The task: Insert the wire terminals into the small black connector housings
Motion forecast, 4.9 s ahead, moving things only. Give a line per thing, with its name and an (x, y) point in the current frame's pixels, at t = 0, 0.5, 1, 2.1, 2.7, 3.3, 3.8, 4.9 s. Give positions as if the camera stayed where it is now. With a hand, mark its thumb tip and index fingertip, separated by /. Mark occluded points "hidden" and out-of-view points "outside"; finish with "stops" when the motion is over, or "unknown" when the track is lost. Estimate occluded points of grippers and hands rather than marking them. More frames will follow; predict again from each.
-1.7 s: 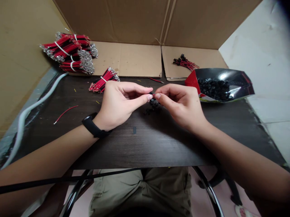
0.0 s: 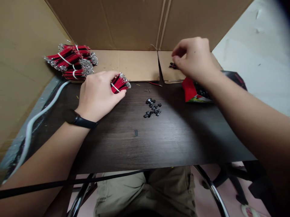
banded bundle of red and black wires: (117, 85) (125, 90) (125, 90) (129, 93) (132, 96) (133, 95) (132, 95) (110, 86)
red and black wire pair: hidden hidden (159, 79) (149, 88) hidden hidden hidden (152, 88)
left hand: (126, 91)/(123, 77) (133, 97)/(133, 86) (128, 95)/(129, 88) (133, 97)/(131, 95) (138, 99)/(133, 100) (138, 100)/(134, 98) (138, 99)/(135, 97) (116, 91)/(111, 88)
right hand: (176, 59)/(171, 60) (139, 90)/(140, 92) (168, 76)/(173, 78) (153, 90)/(149, 89) (144, 94)/(145, 96) (142, 94)/(146, 96) (145, 97)/(141, 97) (162, 85)/(161, 85)

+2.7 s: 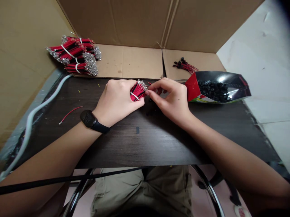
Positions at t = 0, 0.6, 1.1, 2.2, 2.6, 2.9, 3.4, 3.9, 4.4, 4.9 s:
banded bundle of red and black wires: (136, 92) (137, 92) (136, 92) (114, 82) (118, 81) (109, 85) stops
red and black wire pair: hidden hidden hidden (155, 86) (155, 86) (156, 87) (155, 86) (152, 89) (151, 90) (151, 95)
left hand: (141, 96)/(136, 97) (141, 97)/(137, 96) (141, 96)/(138, 95) (119, 87)/(113, 84) (127, 83)/(123, 70) (132, 80)/(131, 77) (132, 80)/(132, 79) (147, 92)/(150, 89) (156, 87)/(156, 95) (157, 94)/(158, 101)
right hand: (148, 92)/(149, 94) (146, 91)/(149, 94) (148, 94)/(145, 95) (165, 84)/(164, 84) (166, 81)/(164, 81) (165, 86)/(163, 85) (163, 84)/(160, 84) (153, 90)/(154, 90) (150, 90)/(152, 86) (153, 88)/(154, 87)

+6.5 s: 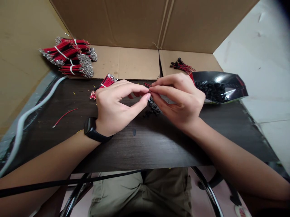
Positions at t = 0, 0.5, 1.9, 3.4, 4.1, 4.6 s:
red and black wire pair: (150, 91) (149, 92) (149, 92) (155, 87) (152, 90) (151, 92)
small black connector housing: hidden hidden hidden (147, 114) (144, 92) (144, 92)
left hand: (150, 94)/(152, 94) (147, 92)/(150, 95) (150, 92)/(148, 93) (143, 115)/(146, 114) (147, 94)/(146, 90) (144, 93)/(148, 89)
right hand: (154, 90)/(149, 93) (150, 93)/(148, 93) (147, 93)/(151, 96) (155, 86)/(155, 89) (150, 89)/(153, 94) (149, 91)/(152, 97)

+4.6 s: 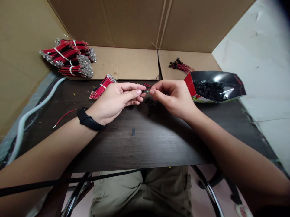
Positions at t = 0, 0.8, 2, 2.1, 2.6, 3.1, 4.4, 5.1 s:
red and black wire pair: (150, 92) (149, 92) (149, 92) (149, 91) (149, 92) (149, 93) (148, 88) (185, 60)
small black connector housing: (143, 92) (144, 92) (144, 91) (145, 91) (145, 92) (147, 93) (143, 86) (179, 59)
left hand: (143, 93)/(147, 89) (147, 93)/(147, 90) (146, 92)/(145, 89) (148, 93)/(145, 89) (149, 93)/(146, 90) (150, 98)/(148, 91) (146, 90)/(146, 83) (125, 62)/(120, 65)
right hand: (148, 91)/(151, 97) (146, 93)/(150, 97) (146, 92)/(151, 96) (146, 91)/(151, 96) (146, 93)/(151, 98) (145, 93)/(150, 97) (147, 85)/(150, 92) (185, 64)/(187, 58)

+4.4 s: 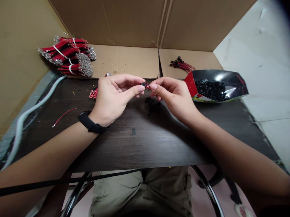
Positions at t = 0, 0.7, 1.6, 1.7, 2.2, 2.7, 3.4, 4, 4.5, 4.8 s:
banded bundle of red and black wires: (96, 90) (96, 90) (122, 89) (127, 93) (129, 93) (117, 85) (112, 83) stops
red and black wire pair: (149, 87) (186, 59) hidden hidden hidden hidden hidden hidden hidden hidden
small black connector housing: (144, 85) (180, 57) hidden hidden hidden hidden hidden hidden hidden hidden
red and black wire pair: hidden hidden hidden hidden hidden (157, 81) (148, 94) (148, 99) (148, 96) (148, 96)
left hand: (147, 89)/(146, 82) (125, 60)/(120, 64) (127, 97)/(126, 91) (134, 101)/(132, 97) (133, 101)/(132, 94) (121, 92)/(120, 87) (144, 94)/(147, 95) (151, 96)/(152, 97) (150, 93)/(150, 94) (150, 92)/(150, 96)
right hand: (148, 84)/(150, 91) (186, 63)/(188, 57) (141, 91)/(135, 89) (142, 93)/(137, 90) (141, 94)/(145, 96) (163, 79)/(164, 81) (148, 96)/(151, 94) (146, 92)/(148, 92) (148, 88)/(147, 90) (148, 87)/(148, 91)

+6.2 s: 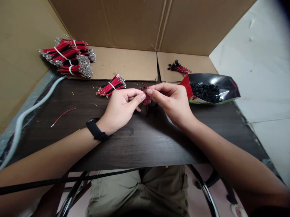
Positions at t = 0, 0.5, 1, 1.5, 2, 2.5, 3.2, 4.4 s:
red and black wire pair: (147, 100) (148, 100) (148, 102) (146, 94) stops
left hand: (151, 95)/(150, 100) (147, 96)/(149, 101) (148, 97)/(148, 107) (144, 94)/(146, 92) (145, 95)/(146, 93) (144, 92)/(145, 92) (144, 91)/(145, 92) (142, 96)/(145, 93)

